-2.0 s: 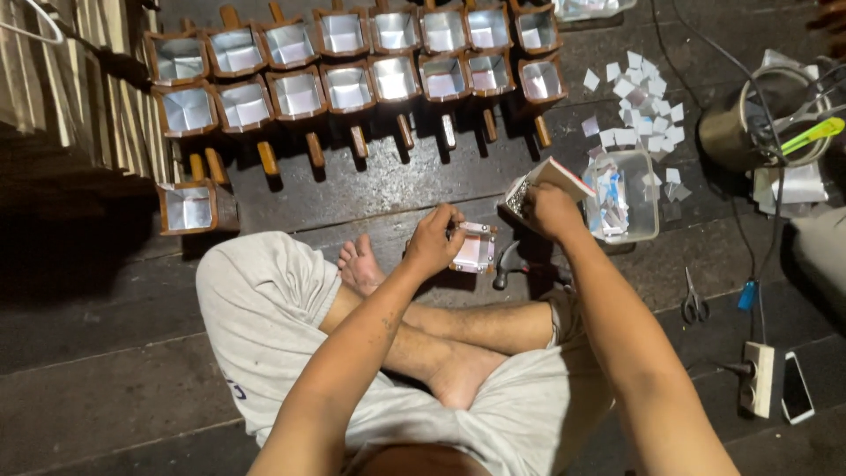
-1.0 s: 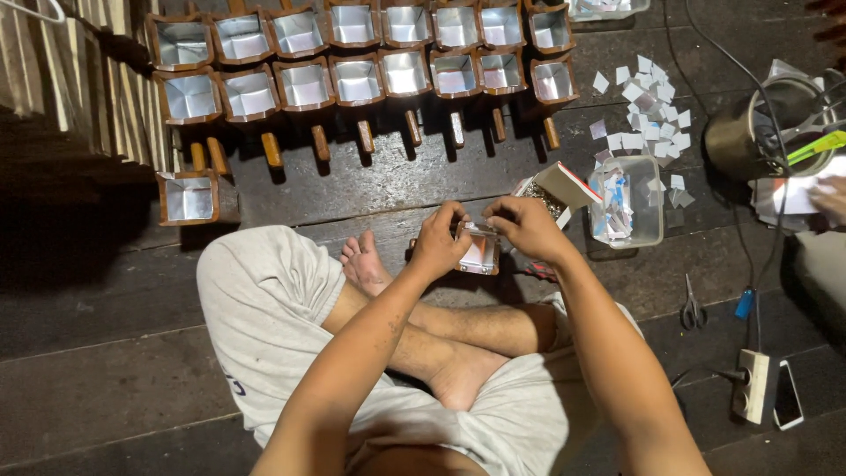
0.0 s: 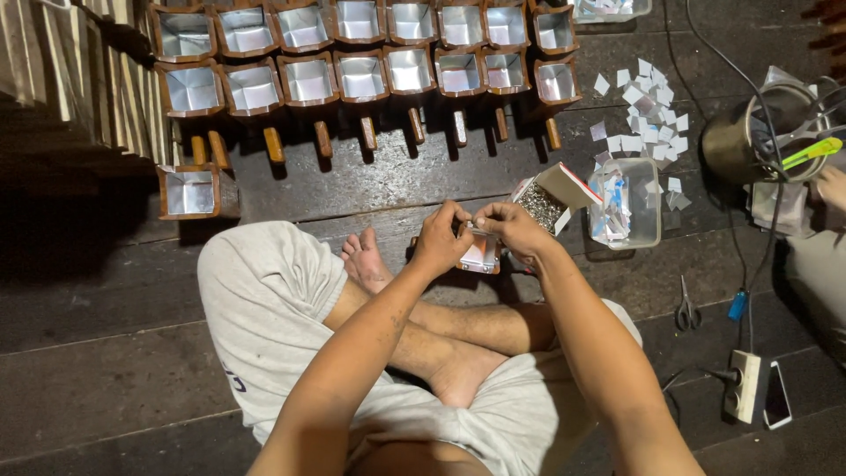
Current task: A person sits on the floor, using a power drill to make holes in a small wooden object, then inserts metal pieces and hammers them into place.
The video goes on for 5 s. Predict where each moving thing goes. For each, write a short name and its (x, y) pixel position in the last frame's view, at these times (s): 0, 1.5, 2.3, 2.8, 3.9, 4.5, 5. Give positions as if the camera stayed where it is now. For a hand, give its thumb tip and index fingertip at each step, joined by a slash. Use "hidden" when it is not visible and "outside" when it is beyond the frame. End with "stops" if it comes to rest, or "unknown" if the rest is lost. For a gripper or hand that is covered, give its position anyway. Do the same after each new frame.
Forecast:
claw hammer with red and black handle: (526, 267) (548, 266) (516, 259) (515, 256) (625, 288) (597, 287) (597, 287)
left hand: (467, 231)/(460, 220) (467, 233)/(460, 225) (467, 231)/(461, 224) (468, 230)/(460, 223) (469, 230)/(483, 211) (467, 234)/(473, 221) (460, 233)/(462, 217)
right hand: (470, 225)/(472, 222) (539, 289)/(555, 252) (504, 279)/(512, 270) (502, 274)/(512, 260) (615, 308)/(621, 282) (622, 233)/(631, 218) (600, 226)/(601, 209)

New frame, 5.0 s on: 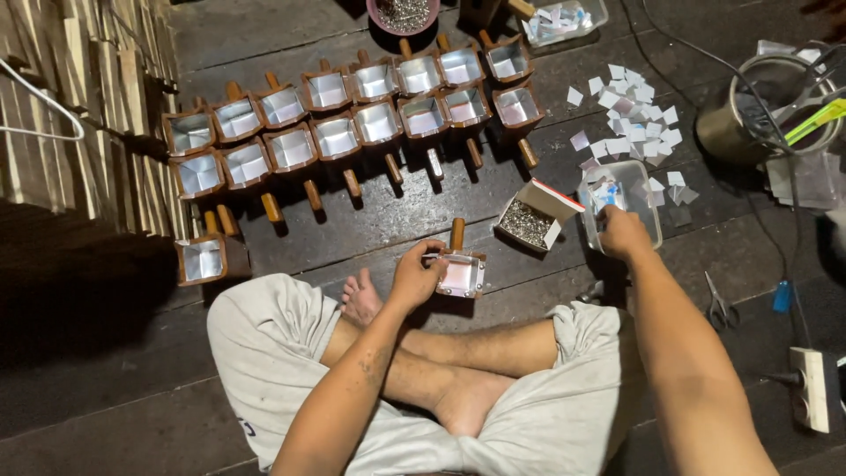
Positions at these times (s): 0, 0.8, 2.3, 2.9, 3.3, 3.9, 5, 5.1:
right hand: (601, 236)/(600, 219) (470, 268)/(471, 267) (472, 275)/(469, 267) (456, 261)/(456, 255) (454, 261)/(454, 253) (453, 260)/(453, 252) (464, 251)/(464, 252) (463, 251)/(464, 253)

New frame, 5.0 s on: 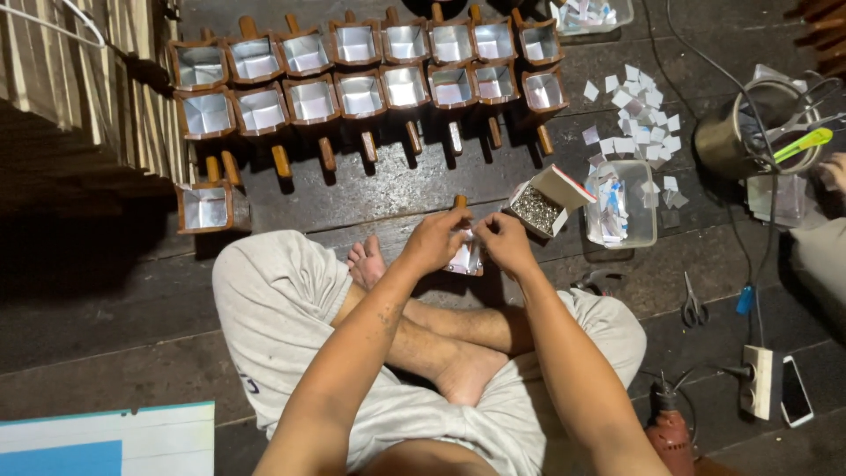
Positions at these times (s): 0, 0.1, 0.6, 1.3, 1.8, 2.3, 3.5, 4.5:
red power drill: (669, 435) (669, 435) (669, 435) (671, 433) (693, 333) (492, 219) (457, 218) (452, 218)
left hand: (464, 239)/(471, 219) (465, 241)/(473, 218) (469, 241)/(474, 222) (467, 241)/(466, 226) (468, 240)/(465, 228) stops
right hand: (477, 226)/(476, 228) (476, 226)/(476, 228) (684, 364)/(713, 374) (673, 463)/(670, 449) (711, 380)/(771, 341) (578, 283)/(601, 216) (563, 281)/(582, 213) (560, 284)/(580, 216)

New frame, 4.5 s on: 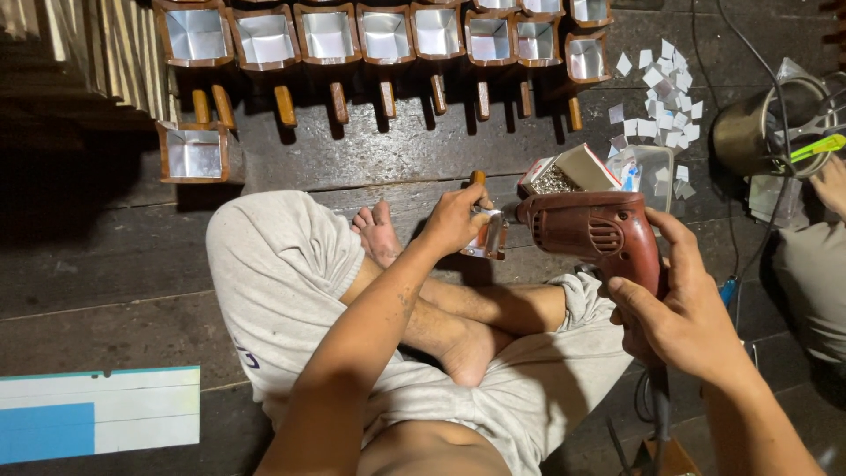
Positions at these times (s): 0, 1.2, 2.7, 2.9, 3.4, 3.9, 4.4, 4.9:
red power drill: (598, 234) (576, 236) (601, 243) (604, 244) (605, 244) (609, 246) stops
right hand: (615, 285)/(643, 214) (594, 283)/(597, 196) (605, 285)/(632, 209) stops

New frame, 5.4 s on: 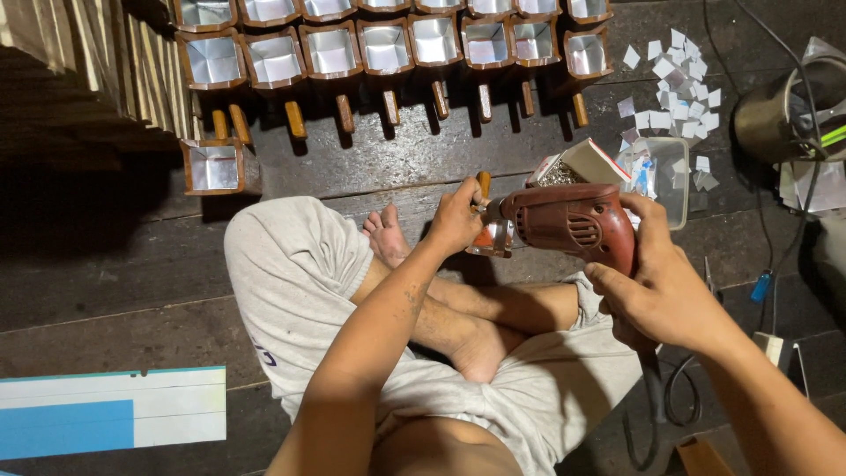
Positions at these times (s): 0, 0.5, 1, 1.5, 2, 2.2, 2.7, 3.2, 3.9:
red power drill: (579, 227) (630, 246) (758, 377) (680, 367) (709, 370) stops
left hand: (485, 212)/(476, 203) (486, 211)/(475, 205) (491, 217)/(485, 206) (489, 217)/(482, 211) (493, 222)/(479, 221) stops
right hand: (595, 269)/(618, 202) (629, 282)/(661, 205) (758, 407)/(753, 381) (657, 385)/(650, 383) (590, 212)/(599, 187) (562, 189)/(562, 177) (557, 185)/(563, 171) (557, 187)/(564, 178) (570, 182)/(577, 181)

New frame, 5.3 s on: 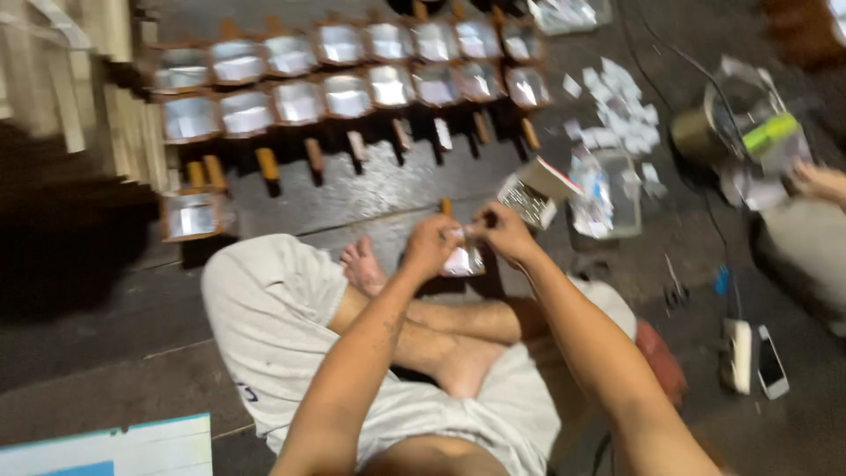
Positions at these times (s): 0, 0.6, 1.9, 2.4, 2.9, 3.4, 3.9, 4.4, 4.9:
claw hammer with red and black handle: hidden (589, 279) (503, 255) (490, 253) (487, 251) (485, 264) (525, 259) stops
left hand: (459, 237)/(455, 234) (463, 242)/(445, 244) (457, 239)/(441, 245) (457, 241)/(442, 245) (456, 236)/(442, 243) (461, 237)/(453, 237) (452, 240)/(451, 231) stops
right hand: (467, 231)/(476, 217) (592, 282)/(602, 280) (497, 275)/(503, 255) (487, 280)/(492, 255) (488, 278)/(492, 249) (492, 283)/(493, 256) (525, 264)/(523, 256) (527, 203)/(524, 198) (526, 199)/(533, 193)

